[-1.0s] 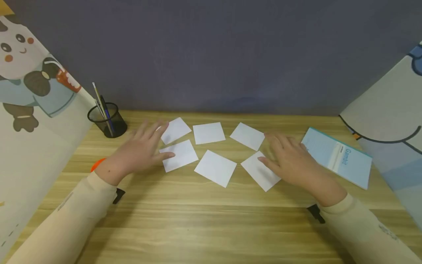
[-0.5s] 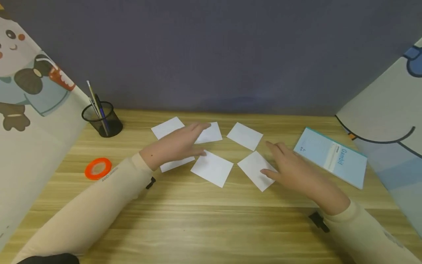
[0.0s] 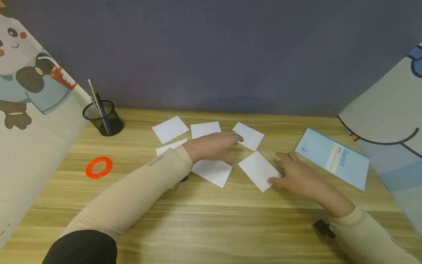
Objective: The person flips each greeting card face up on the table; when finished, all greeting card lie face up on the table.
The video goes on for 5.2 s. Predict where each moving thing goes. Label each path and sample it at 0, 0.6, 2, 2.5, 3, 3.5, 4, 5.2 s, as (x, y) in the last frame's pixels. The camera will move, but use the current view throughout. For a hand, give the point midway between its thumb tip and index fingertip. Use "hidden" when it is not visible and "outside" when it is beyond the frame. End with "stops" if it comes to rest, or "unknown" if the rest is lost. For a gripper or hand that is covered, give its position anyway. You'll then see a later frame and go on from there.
left hand: (240, 154) (256, 161) (260, 167) (259, 168) (259, 168) (259, 169) (259, 164) (252, 156)
right hand: (275, 168) (275, 180) (273, 180) (273, 179) (277, 177) stops

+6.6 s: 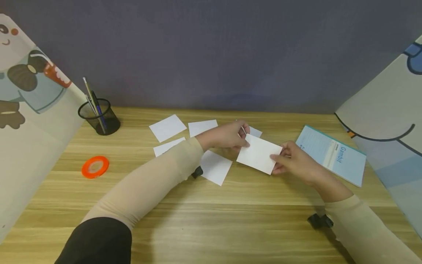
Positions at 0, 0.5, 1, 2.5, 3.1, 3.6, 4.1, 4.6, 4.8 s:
white greeting card with red blossom print: (259, 154) (260, 152) (261, 148) (266, 151) (264, 158) (265, 159) (263, 164) stops
left hand: (251, 140) (252, 139) (254, 137) (255, 156) (251, 162) (249, 164) (229, 162) (224, 154) (226, 147)
right hand: (277, 153) (279, 151) (280, 149) (280, 148) (282, 153) (283, 156) (282, 158) (282, 160) (283, 161)

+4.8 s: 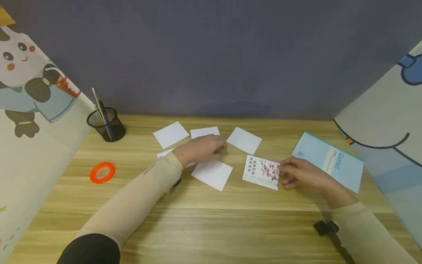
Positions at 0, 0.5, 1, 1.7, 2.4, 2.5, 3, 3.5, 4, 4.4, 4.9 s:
left hand: (226, 153) (235, 137) (241, 133) (239, 137) (239, 140) (239, 140) (238, 140) (234, 137) (230, 136) stops
right hand: (281, 167) (275, 154) (266, 141) (260, 143) (260, 146) (259, 145) (258, 147) (258, 144) (260, 142) (261, 138) (262, 136)

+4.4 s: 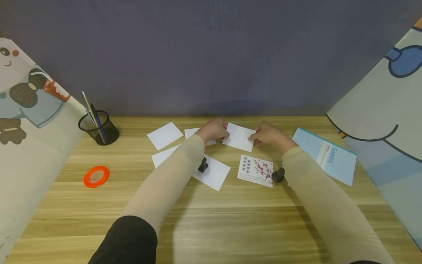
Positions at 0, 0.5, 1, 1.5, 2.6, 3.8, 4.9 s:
white greeting card with red blossom print: (239, 137) (240, 136) (243, 134) (245, 129) (246, 122) (249, 134) (247, 135)
left hand: (225, 134) (225, 133) (230, 129) (232, 128) (232, 127) (232, 133) (232, 128)
right hand: (255, 136) (256, 133) (260, 129) (263, 125) (262, 124) (261, 128) (263, 131)

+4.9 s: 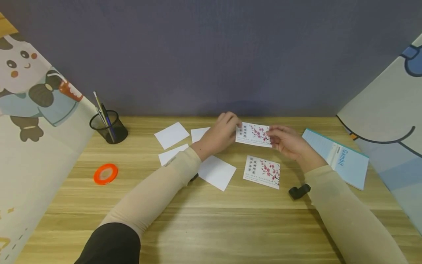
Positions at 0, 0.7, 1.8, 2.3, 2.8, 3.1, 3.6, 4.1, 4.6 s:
left hand: (238, 128) (237, 126) (240, 138) (242, 133) (230, 126) (211, 120) (201, 131) (200, 139) (200, 141)
right hand: (270, 132) (270, 131) (266, 137) (266, 138) (260, 132) (246, 126) (226, 127) (221, 137) (220, 138)

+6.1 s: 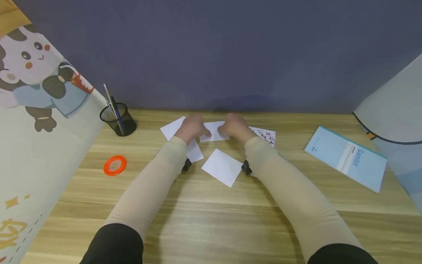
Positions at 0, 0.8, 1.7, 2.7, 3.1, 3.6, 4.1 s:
white greeting card: (214, 131) (213, 132) (214, 132) (216, 129) (217, 126) (217, 122) (220, 119)
left hand: (208, 134) (207, 130) (204, 131) (204, 122) (203, 120) (205, 116) (209, 114)
right hand: (227, 130) (225, 128) (233, 129) (232, 122) (232, 119) (234, 114) (236, 115)

